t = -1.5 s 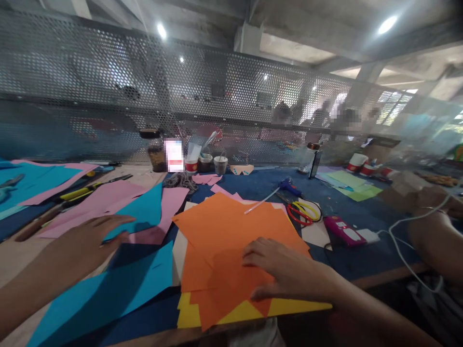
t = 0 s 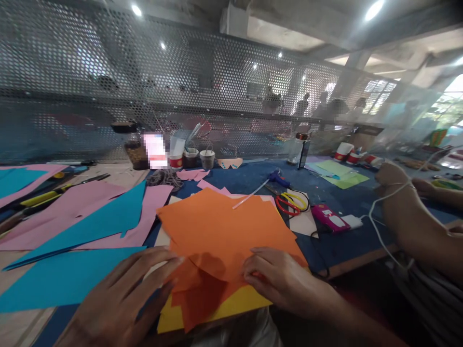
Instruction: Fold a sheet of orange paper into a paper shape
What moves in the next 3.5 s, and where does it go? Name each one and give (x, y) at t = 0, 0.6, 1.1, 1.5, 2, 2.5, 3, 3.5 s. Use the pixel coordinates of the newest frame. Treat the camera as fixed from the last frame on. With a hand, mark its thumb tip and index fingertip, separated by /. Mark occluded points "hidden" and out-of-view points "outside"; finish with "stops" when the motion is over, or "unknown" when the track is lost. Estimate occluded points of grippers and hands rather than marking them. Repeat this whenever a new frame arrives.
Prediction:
orange paper sheet: (216, 236) (211, 241) (210, 239) (209, 236) (207, 236) (200, 235) (206, 232) (206, 234)
left hand: (163, 291)/(180, 271) (196, 289)/(210, 288) (196, 283)/(212, 283) (194, 284)/(209, 282) (201, 289)/(211, 280) (202, 259)/(201, 260) (202, 241)/(197, 243) (199, 250)/(193, 255)
right hand: (248, 278)/(247, 282) (247, 235)/(243, 233) (241, 199)/(237, 200) (235, 197)/(233, 198) (265, 274)/(258, 263) (271, 248)/(268, 242) (278, 238)/(275, 232) (278, 234)/(277, 236)

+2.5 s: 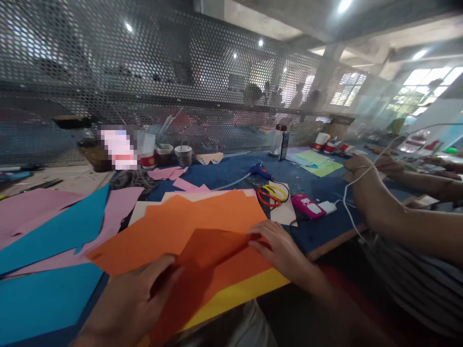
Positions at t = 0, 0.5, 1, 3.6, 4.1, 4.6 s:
orange paper sheet: (174, 239) (188, 232) (188, 232) hidden hidden outside
stack of colored paper sheets: (217, 275) (217, 275) (217, 275) (224, 255) (283, 247) (235, 217)
left hand: (176, 265)/(177, 266) (176, 245)/(173, 247) (174, 256)/(169, 261) unknown
right hand: (251, 243)/(248, 238) (259, 231)/(255, 227) (259, 228)/(257, 230) (253, 216)/(253, 209) (322, 203)/(314, 188) (299, 191)/(294, 173)

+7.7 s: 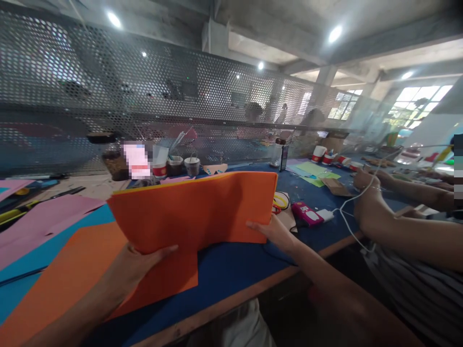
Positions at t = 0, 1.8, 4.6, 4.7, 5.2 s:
stack of colored paper sheets: (199, 212) (196, 183) hidden (77, 199) (76, 202)
right hand: (247, 223)/(245, 215) (227, 187)/(228, 184) (160, 207)/(156, 208) (162, 209)/(158, 211) (164, 210)/(159, 213)

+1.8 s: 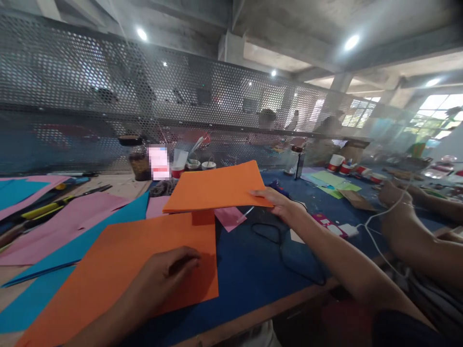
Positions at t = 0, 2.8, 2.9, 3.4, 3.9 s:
stack of colored paper sheets: (217, 188) hidden (109, 197) (108, 201) (104, 203)
right hand: (247, 194)/(248, 191) (182, 210)/(178, 211) (183, 212)/(179, 214) (185, 214)/(180, 216) (183, 217)/(183, 218)

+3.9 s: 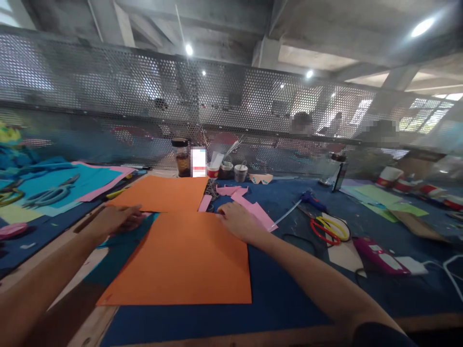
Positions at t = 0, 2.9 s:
orange paper sheet: (187, 258) (203, 268)
left hand: (147, 202)/(145, 212) (217, 294)/(212, 296)
right hand: (219, 215)/(218, 216) (278, 279)/(275, 275)

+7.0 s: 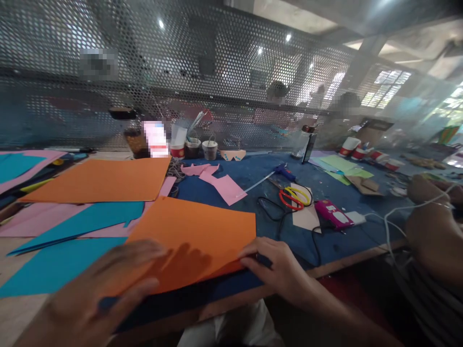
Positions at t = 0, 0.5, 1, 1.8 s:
orange paper sheet: (184, 243) (172, 244) (173, 242) (177, 241)
left hand: (161, 288)/(165, 258) (187, 279)/(187, 275) (179, 269)/(175, 266) (173, 274)/(169, 275)
right hand: (242, 260)/(238, 260) (233, 247)/(233, 238) (250, 244)/(251, 244) (253, 240)/(256, 240)

